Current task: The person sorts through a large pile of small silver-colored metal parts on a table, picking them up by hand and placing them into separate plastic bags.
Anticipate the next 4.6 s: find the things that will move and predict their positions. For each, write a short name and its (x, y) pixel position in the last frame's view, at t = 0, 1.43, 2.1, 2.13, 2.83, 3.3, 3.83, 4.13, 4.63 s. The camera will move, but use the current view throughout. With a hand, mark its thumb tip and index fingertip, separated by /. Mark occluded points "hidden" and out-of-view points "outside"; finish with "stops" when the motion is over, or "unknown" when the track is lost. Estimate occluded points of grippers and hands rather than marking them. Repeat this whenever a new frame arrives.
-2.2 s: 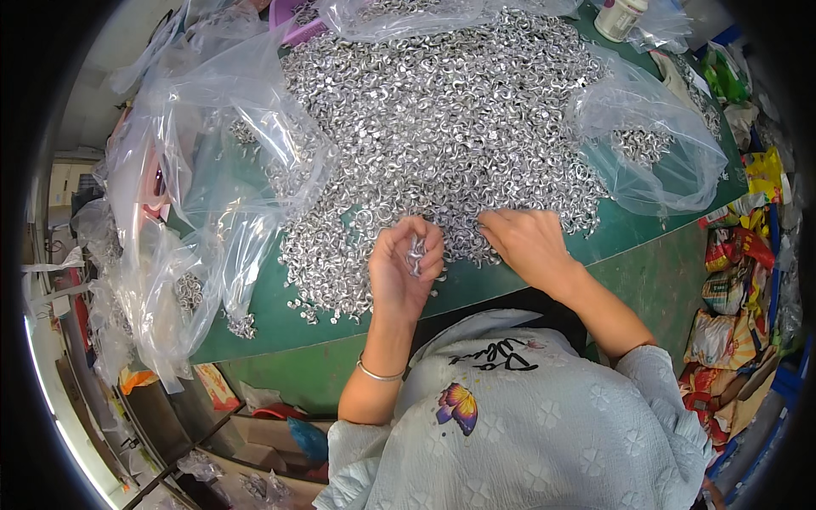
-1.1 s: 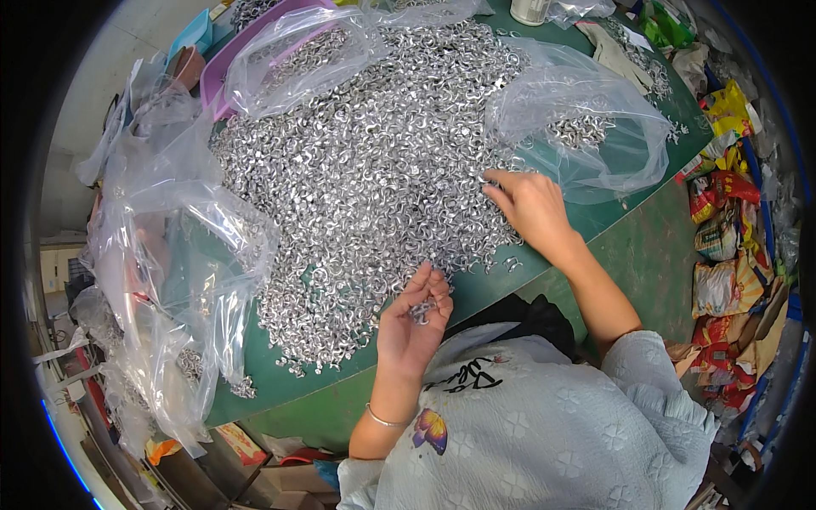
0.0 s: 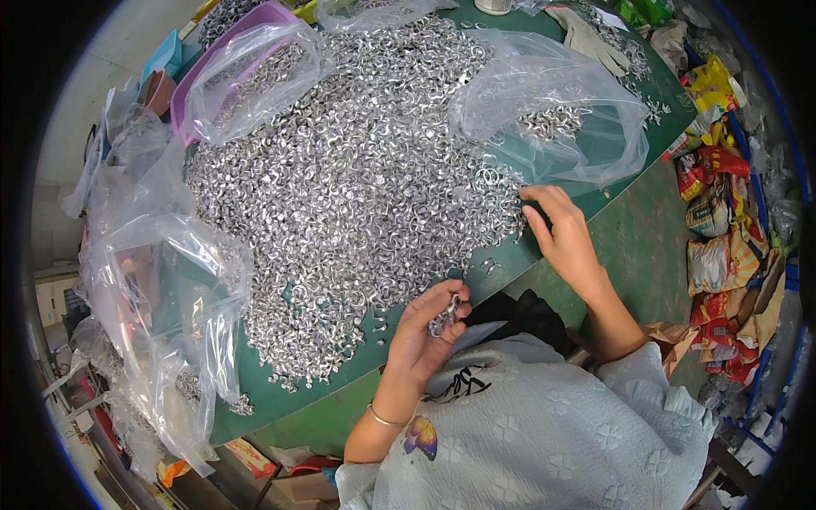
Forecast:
handful of small silver metal parts: (444, 317) (455, 305) (463, 278) (464, 277) (470, 288) (467, 290) (460, 315) (457, 322) (460, 324)
left hand: (438, 292)/(455, 285) (457, 268)/(481, 274) (453, 245)/(474, 243) (453, 246)/(473, 243) (472, 265)/(484, 248) (464, 261)/(485, 250) (455, 276)/(475, 303) (453, 287)/(477, 306) (464, 297)/(486, 299)
right hand: (529, 210)/(524, 192) (522, 188)/(519, 180) (513, 212)/(508, 188) (513, 213)/(507, 190) (503, 203)/(505, 193) (514, 214)/(516, 205) (471, 269)/(451, 246) (484, 238)/(470, 211) (486, 223)/(476, 207)

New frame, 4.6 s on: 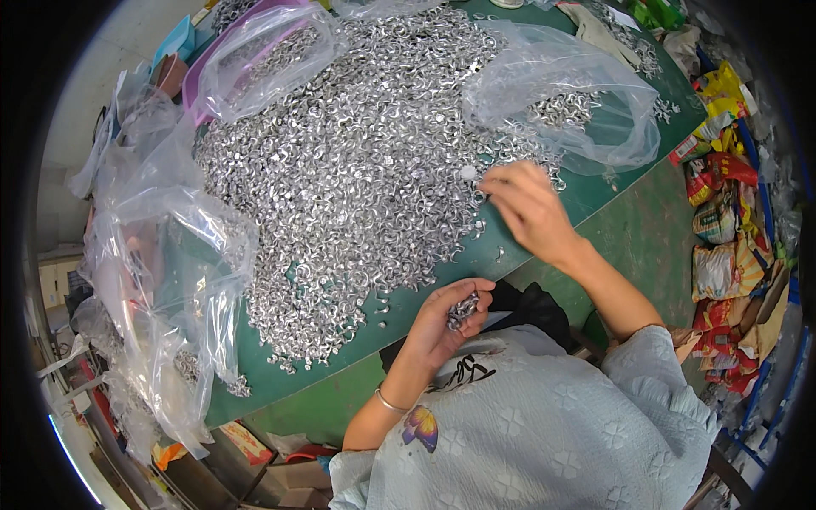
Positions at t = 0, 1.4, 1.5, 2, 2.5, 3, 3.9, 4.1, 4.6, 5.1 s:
handful of small silver metal parts: (463, 310) (460, 313) (461, 315) (453, 321) (454, 321) (450, 322) (460, 322) (461, 321) (461, 339) (445, 346)
left hand: (469, 283)/(490, 285) (464, 278)/(490, 287) (469, 282)/(493, 288) (463, 291)/(484, 295) (466, 289)/(486, 294) (461, 291)/(482, 295) (464, 287)/(490, 293) (462, 285)/(493, 295) (479, 310)/(496, 312) (462, 317)/(480, 327)
right hand: (493, 209)/(483, 193) (499, 213)/(495, 197) (476, 241)/(461, 220) (487, 230)/(467, 225) (467, 255)/(444, 248) (487, 221)/(475, 193) (480, 188)/(476, 180) (480, 204)/(476, 195) (466, 234)/(458, 217) (458, 256)/(443, 243)

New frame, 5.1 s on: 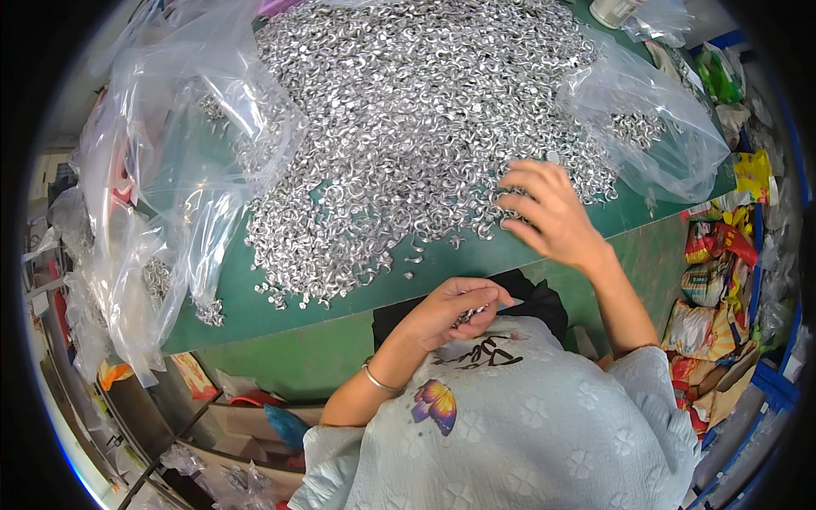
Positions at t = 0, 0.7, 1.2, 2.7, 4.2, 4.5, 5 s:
handful of small silver metal parts: (468, 315) (461, 311) (464, 311) (422, 320) (411, 338) (419, 341) (435, 340)
left hand: (495, 289)/(509, 304) (480, 280)/(493, 306) (482, 278)/(492, 308) (424, 279)/(449, 280) (408, 296)/(424, 320) (415, 304)/(428, 324) (426, 303)/(442, 318)
right hand: (505, 227)/(498, 208) (500, 214)/(499, 201) (487, 228)/(488, 216) (440, 223)/(440, 216) (432, 206)/(443, 210) (438, 200)/(440, 208) (443, 176)/(442, 189)

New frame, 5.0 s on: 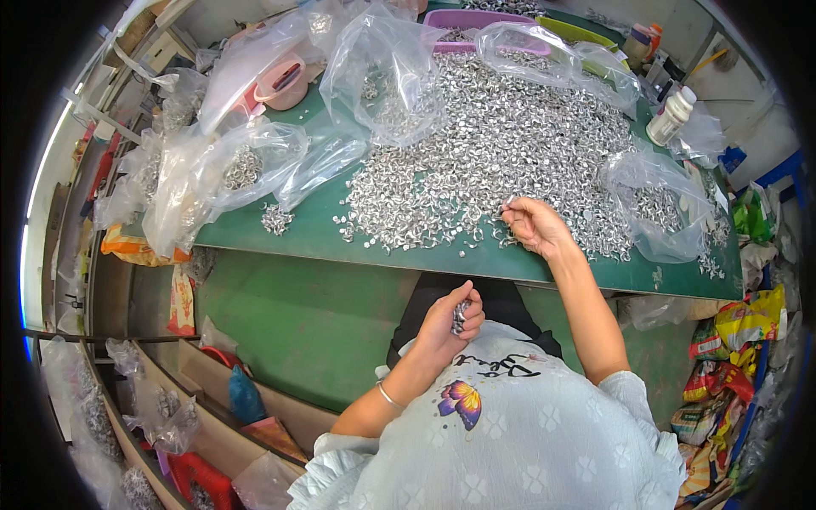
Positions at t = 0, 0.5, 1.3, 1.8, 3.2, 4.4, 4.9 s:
handful of small silver metal parts: (459, 316) (459, 309) (399, 262) (398, 256) (403, 266) (427, 286) (423, 282)
left hand: (466, 281)/(473, 298) (457, 271)/(476, 277) (413, 253)/(407, 247) (408, 247)/(404, 241) (410, 241)/(423, 255) (440, 256)/(454, 277) (433, 254)/(448, 269)
right hand: (510, 201)/(507, 210) (494, 228)/(492, 238) (444, 229)/(448, 221) (466, 222)/(463, 216) (433, 206)/(432, 202) (421, 239)/(421, 230) (424, 243)/(418, 232)

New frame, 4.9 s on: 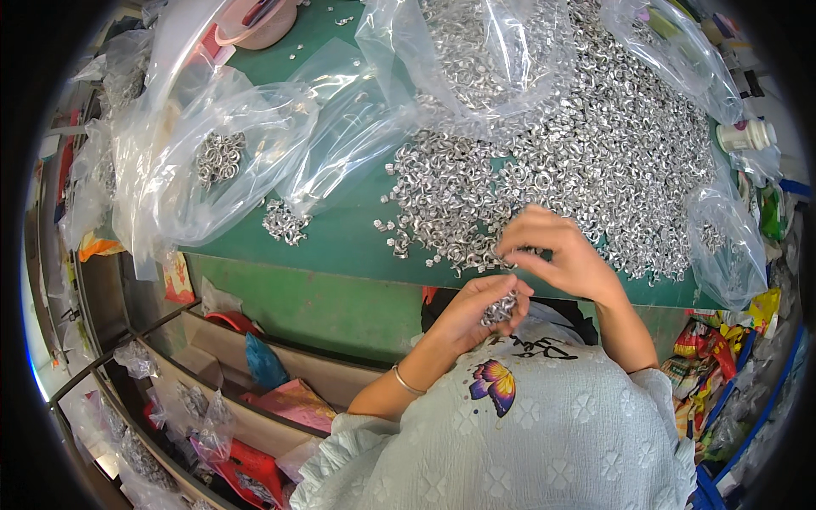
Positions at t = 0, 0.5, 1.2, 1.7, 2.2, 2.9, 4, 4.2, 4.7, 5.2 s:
handful of small silver metal parts: (498, 309) (496, 323) (490, 317) (492, 318) (480, 297) (484, 309) (479, 297) (477, 306) (478, 310) (483, 314)
left hand: (510, 274)/(526, 292) (519, 293)/(527, 309) (514, 284)/(519, 304) (516, 284)/(522, 303) (479, 258)/(505, 276) (498, 275)/(515, 287) (476, 259)/(501, 267) (484, 274)/(505, 274) (493, 277)/(510, 283) (498, 283)/(515, 291)
right hand: (507, 272)/(501, 257) (500, 253)/(494, 233) (496, 248)/(483, 223) (447, 203)/(445, 190) (469, 244)/(469, 237) (444, 215)/(442, 204) (434, 239)/(430, 229) (434, 226)/(430, 217) (450, 230)/(430, 208) (427, 181)/(417, 150)

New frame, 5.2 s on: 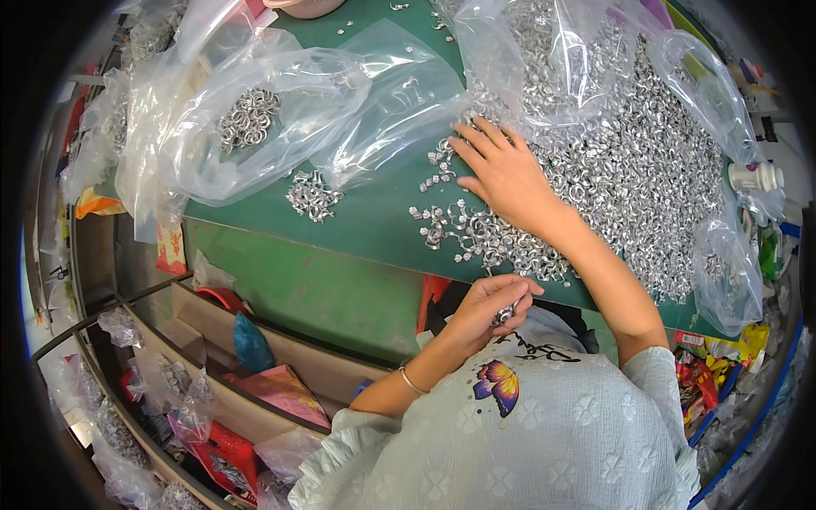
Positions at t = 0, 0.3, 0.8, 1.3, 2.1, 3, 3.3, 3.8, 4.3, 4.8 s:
handful of small silver metal parts: (505, 314) (498, 310) (499, 306) (500, 308) (510, 305) (516, 304) (517, 303) (523, 308) stops
left hand: (524, 285)/(538, 295) (517, 281)/(531, 290) (516, 274)/(533, 281) (519, 280)/(536, 283) (529, 276)/(546, 279) (536, 274)/(549, 279) (535, 275)/(549, 278) (541, 278)/(555, 284) stops
right hand: (464, 177)/(459, 144) (505, 233)/(497, 201) (551, 235)/(547, 219) (521, 186)/(508, 170) (584, 182)/(569, 183) (550, 171)/(550, 165) (593, 189)/(587, 188) (554, 215)/(558, 201) (580, 211)/(578, 202) (579, 229)/(584, 225)

